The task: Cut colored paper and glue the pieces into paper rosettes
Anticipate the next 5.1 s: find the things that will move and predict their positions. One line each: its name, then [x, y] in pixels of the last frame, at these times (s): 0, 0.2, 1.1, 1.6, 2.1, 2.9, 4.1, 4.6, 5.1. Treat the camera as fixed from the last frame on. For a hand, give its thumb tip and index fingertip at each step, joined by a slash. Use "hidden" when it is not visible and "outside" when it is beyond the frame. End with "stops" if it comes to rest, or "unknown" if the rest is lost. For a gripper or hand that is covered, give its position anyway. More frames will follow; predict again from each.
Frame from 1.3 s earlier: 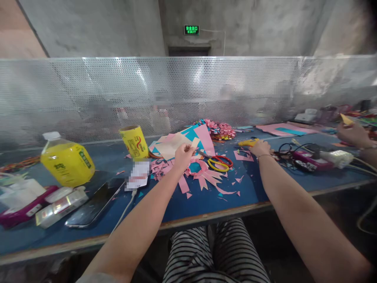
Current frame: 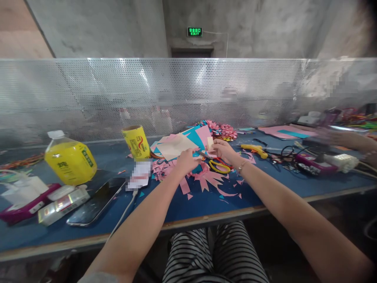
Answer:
pink paper rosette with blue center: [197, 168] [199, 169] [204, 161] [205, 156] [209, 151] [205, 154] [205, 157] [211, 148] [208, 147]
small cream paper strip: [210, 142] [214, 141] [211, 138] [215, 135] [222, 133] [217, 135] [214, 137] [226, 130] [221, 131]
left hand: [200, 159]/[197, 158] [199, 165]/[196, 167] [204, 154]/[202, 150] [197, 146]/[195, 145] [210, 157]/[204, 151] [195, 142]/[196, 149] [199, 146]/[197, 152] [212, 157]/[204, 150] [204, 152]/[200, 151]
right hand: [210, 147]/[213, 147] [215, 145]/[216, 144] [208, 143]/[210, 145] [215, 140]/[215, 141] [221, 135]/[221, 139] [217, 137]/[217, 140] [216, 140]/[214, 139] [226, 132]/[225, 135] [221, 135]/[221, 138]

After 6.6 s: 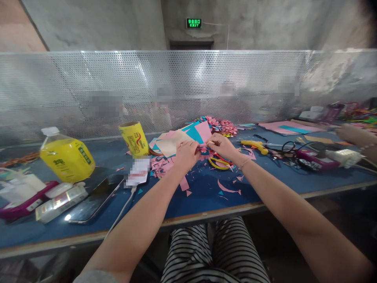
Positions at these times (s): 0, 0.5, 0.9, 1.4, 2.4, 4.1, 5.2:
pink paper rosette with blue center: [203, 149] [203, 149] [201, 150] [201, 149] [202, 148] [196, 138] [197, 142]
small cream paper strip: hidden hidden hidden hidden [199, 135] [196, 126] hidden
left hand: [199, 150]/[199, 150] [199, 151]/[198, 151] [197, 150]/[197, 150] [195, 148]/[198, 147] [196, 145]/[197, 150] [192, 140]/[187, 143] [194, 145]/[190, 137]
right hand: [208, 144]/[208, 149] [207, 146]/[210, 152] [209, 149]/[212, 153] [208, 148]/[201, 148] [212, 147]/[203, 142] [209, 141]/[207, 134] [205, 144]/[207, 144]

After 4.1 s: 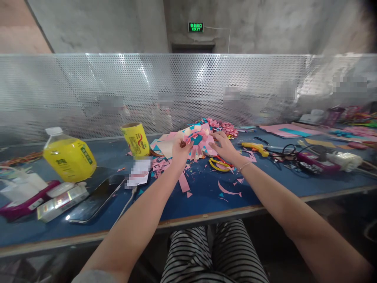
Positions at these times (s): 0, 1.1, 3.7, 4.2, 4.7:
right hand: [210, 143]/[208, 136] [206, 145]/[208, 146] [205, 154]/[201, 150] unknown

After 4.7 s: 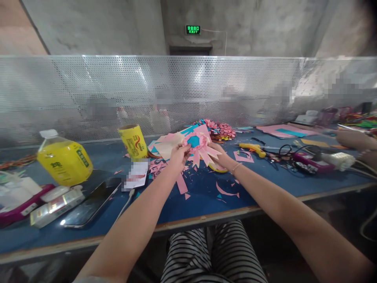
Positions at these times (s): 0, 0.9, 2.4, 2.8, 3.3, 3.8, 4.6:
pink paper rosette with blue center: [194, 141] [190, 163] stops
yellow hot glue gun: [253, 148] [253, 148] hidden [250, 146] [235, 126] [221, 129] [219, 130]
small cream paper strip: hidden [217, 148] [201, 145] [200, 144] stops
left hand: [192, 145]/[186, 145] [191, 158]/[193, 153] [202, 151]/[200, 152] stops
right hand: [202, 152]/[200, 152] [217, 138]/[214, 140] unknown

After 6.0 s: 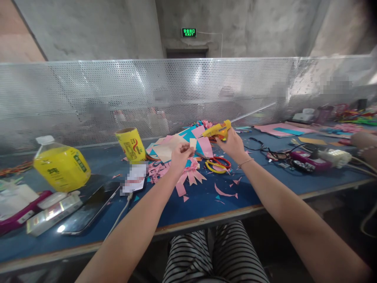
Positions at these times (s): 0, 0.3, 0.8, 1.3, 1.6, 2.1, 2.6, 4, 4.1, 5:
yellow hot glue gun: [219, 130] [219, 131] [214, 131] [214, 131] [214, 131] [214, 131] [215, 129] [248, 142] [248, 142] [247, 148]
left hand: [195, 147]/[191, 146] [195, 148]/[191, 148] [195, 148]/[192, 149] [196, 148]/[192, 148] [195, 148]/[191, 148] [195, 148]/[191, 148] [194, 147]/[190, 147] [194, 146]/[190, 147] [194, 147]/[190, 147] [200, 151]/[195, 153]
right hand: [217, 138]/[223, 131] [215, 138]/[221, 130] [213, 139]/[218, 134] [216, 139]/[218, 134] [216, 139]/[218, 135] [217, 139]/[218, 135] [218, 139]/[219, 134] [242, 145]/[244, 145] unknown

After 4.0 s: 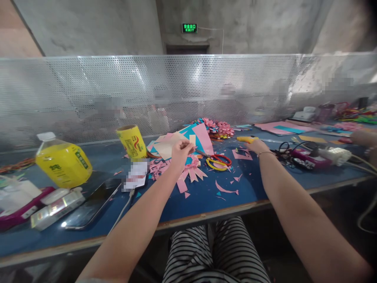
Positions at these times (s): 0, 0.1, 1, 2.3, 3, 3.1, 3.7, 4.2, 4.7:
pink paper rosette with blue center: [189, 162] [189, 162] [189, 162] [189, 162] [187, 151] [187, 149] [192, 147] [194, 148] [200, 150]
small cream paper strip: [192, 141] [192, 141] [197, 144] [203, 144] [207, 139] [209, 138] [205, 144] [206, 143] hidden
left hand: [195, 144]/[191, 144] [195, 144]/[191, 144] [201, 148]/[196, 150] [188, 157]/[185, 159] [185, 150]/[181, 144] [184, 149]/[180, 142] [189, 148]/[188, 141] [195, 147]/[188, 141] [196, 145]/[191, 148]

